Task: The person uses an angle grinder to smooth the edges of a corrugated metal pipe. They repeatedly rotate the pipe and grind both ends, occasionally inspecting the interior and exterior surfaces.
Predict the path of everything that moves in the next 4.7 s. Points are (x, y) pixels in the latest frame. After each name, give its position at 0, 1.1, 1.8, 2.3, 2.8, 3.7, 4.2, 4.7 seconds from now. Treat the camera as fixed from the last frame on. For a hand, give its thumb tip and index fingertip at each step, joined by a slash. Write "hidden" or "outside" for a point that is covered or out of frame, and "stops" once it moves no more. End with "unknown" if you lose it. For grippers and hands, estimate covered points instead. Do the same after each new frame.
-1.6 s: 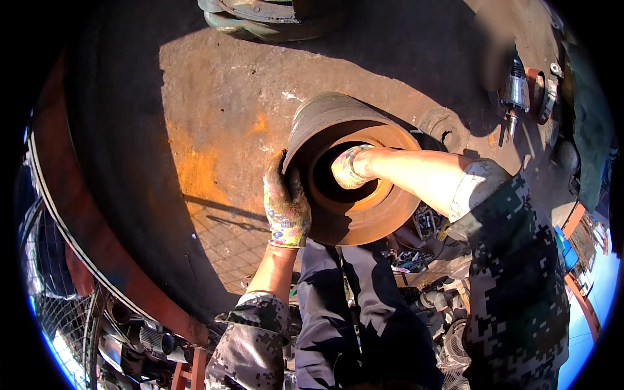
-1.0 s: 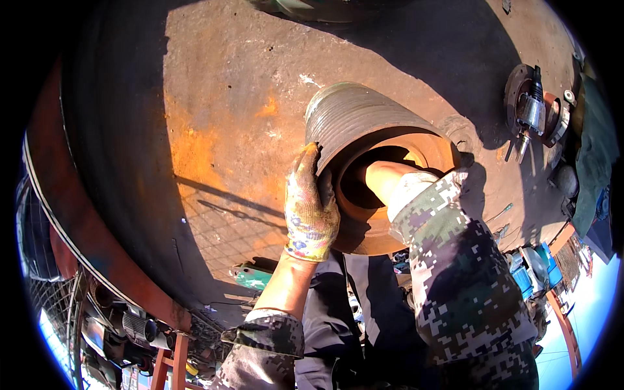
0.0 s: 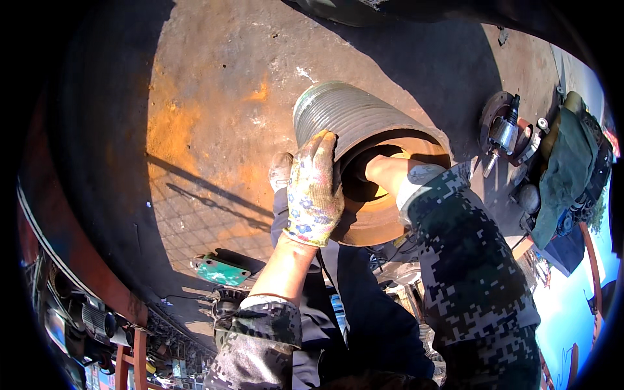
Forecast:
rusty ribbed metal cylinder: (369, 158) (355, 157) (367, 157) (361, 163) (366, 160) (371, 162) (353, 154) (349, 152)
right hand: (365, 181)/(365, 180) (344, 168)/(349, 173) (347, 165)/(349, 168) (364, 150)/(359, 147) (349, 147)/(354, 151) (378, 180)/(377, 179) (363, 172)/(362, 170) (356, 160)/(357, 158)

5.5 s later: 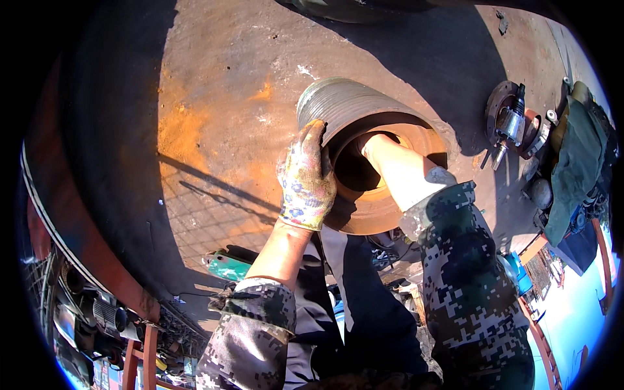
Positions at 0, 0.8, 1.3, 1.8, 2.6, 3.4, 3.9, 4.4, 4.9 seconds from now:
rusty ribbed metal cylinder: (372, 153) (337, 152) (307, 90) (336, 119) (324, 136) (349, 216) (354, 214) (358, 200) (361, 200)
gray-blue handheld electric blower: hidden (317, 263) (317, 263) (317, 263) (312, 291) (328, 317) (348, 312) (350, 291) (381, 280)
left hand: (313, 153)/(312, 124) (284, 133)/(275, 110) (252, 79)/(251, 59) (308, 115)/(320, 84) (374, 80)/(377, 62) (364, 214)/(386, 200) (365, 219)/(384, 204) (379, 232)/(399, 214) (392, 237)/(410, 214)
right hand: (348, 161)/(353, 158) (427, 245)/(427, 235) (285, 279)/(280, 274) (288, 252)/(288, 250) (301, 308)/(303, 300) (330, 334)/(332, 324) (357, 319)/(357, 315) (368, 308)/(365, 291) (399, 296)/(401, 272)

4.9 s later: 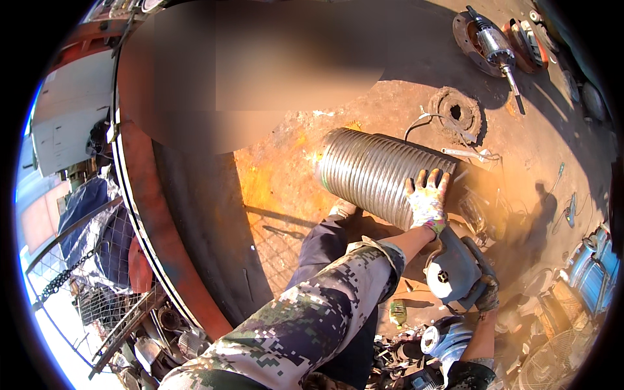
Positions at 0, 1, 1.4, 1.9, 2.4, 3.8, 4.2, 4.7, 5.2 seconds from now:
rusty ribbed metal cylinder: (388, 177) (351, 135) (346, 131) (342, 132) (342, 132) (339, 131) (340, 133) (347, 130) (347, 118)
gray-blue handheld electric blower: (453, 268) (480, 134) (483, 91) (440, 50) (439, 58) (451, 56) (475, 68) (499, 87) (515, 127)
left hand: (443, 208)/(445, 173) (391, 94)/(368, 74) (373, 86)/(345, 69) (366, 78)/(335, 68) (362, 75)/(336, 69) (352, 78)/(326, 73) (356, 77)/(327, 71) (365, 76)/(335, 69) (366, 81)/(335, 73)
right hand: (471, 275)/(472, 250) (503, 102)/(494, 102) (479, 45)/(476, 52) (398, 15)/(403, 19) (419, 20)/(416, 30) (438, 17)/(434, 23) (482, 32)/(474, 33) (512, 76)/(505, 71) (546, 113)/(540, 120)

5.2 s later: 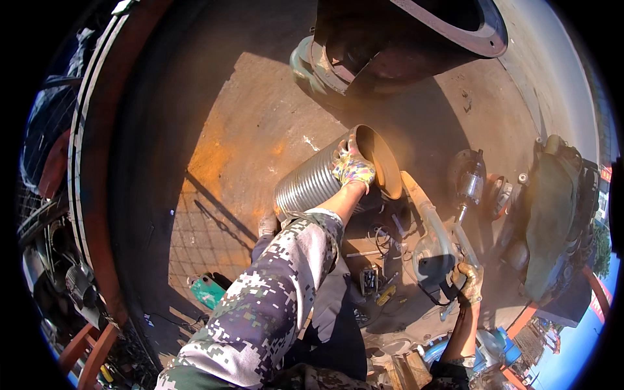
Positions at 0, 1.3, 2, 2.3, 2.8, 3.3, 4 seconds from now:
rusty ribbed metal cylinder: (334, 175) (310, 170) (326, 178) (336, 170) (337, 176) (332, 185) (332, 182)
gray-blue handheld electric blower: (439, 252) (279, 297) (226, 234) (244, 214) (253, 193) (255, 222) (241, 223)
left hand: (369, 161)/(352, 135) (341, 125)/(347, 115) (315, 187)/(342, 167) (335, 184)/(362, 163) (335, 193)/(361, 180) (328, 203)/(355, 186) (320, 188)/(348, 177)
right hand: (463, 267)/(457, 266) (263, 315)/(267, 313) (214, 248)/(219, 240) (226, 217)/(234, 218) (233, 210)/(235, 203) (261, 244)/(264, 238) (249, 240)/(250, 232)

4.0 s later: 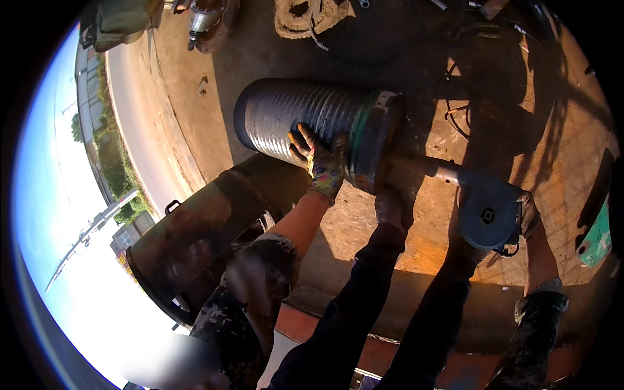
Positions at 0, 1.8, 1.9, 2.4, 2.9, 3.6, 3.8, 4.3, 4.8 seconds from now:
rusty ribbed metal cylinder: (320, 132) (324, 125) (326, 123) (329, 120) (337, 120) (347, 108) (346, 102) (349, 96) (332, 80)
gray-blue handheld electric blower: (485, 207) (453, 230) (451, 230) (439, 235) (423, 232) (434, 218) (433, 205) (434, 195) (422, 191)
left hand: (341, 136)/(295, 124) (322, 125)/(280, 118) (323, 123)/(282, 118) (319, 111)/(276, 111) (318, 98)/(278, 100) (337, 50)/(336, 59) (333, 38)/(330, 48) (344, 39)/(335, 39) (339, 14)/(325, 16)
right hand: (512, 185)/(499, 185) (482, 264)/(485, 234) (488, 280)/(492, 252) (440, 272)/(446, 247) (419, 266)/(432, 245) (428, 246)/(438, 228) (427, 237)/(436, 217) (437, 217)/(440, 198) (444, 211)/(438, 197)

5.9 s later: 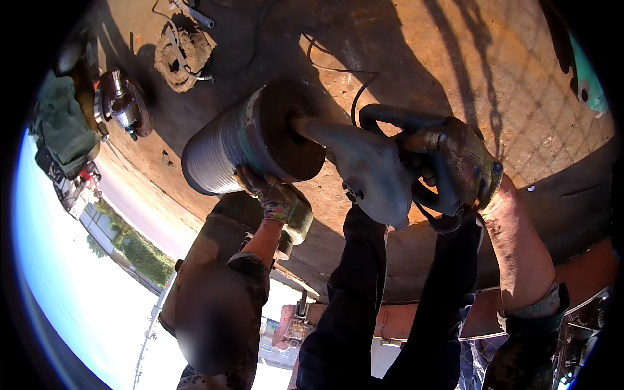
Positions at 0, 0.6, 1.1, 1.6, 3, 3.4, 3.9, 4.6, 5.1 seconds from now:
rusty ribbed metal cylinder: (253, 138) (246, 155) (248, 155) (250, 155) (242, 137) (239, 135) (239, 134) (238, 135) (256, 141)
gray-blue handheld electric blower: (380, 168) (404, 117) (409, 163) (403, 187) (376, 182) (387, 206) (69, 78) outside outside
left hand: (271, 173)/(242, 167) (260, 166)/(248, 163) (256, 173)/(246, 175) (261, 159)/(248, 167) (250, 97)/(242, 111) (275, 103)/(251, 99) (271, 97)/(257, 98) (265, 97)/(258, 95) (195, 153)/(209, 156)
right hand: (411, 168)/(402, 161) (434, 115)/(425, 114) (444, 134)/(436, 136) (437, 168)/(428, 169) (422, 192)/(416, 181) (429, 245)/(433, 210) unknown

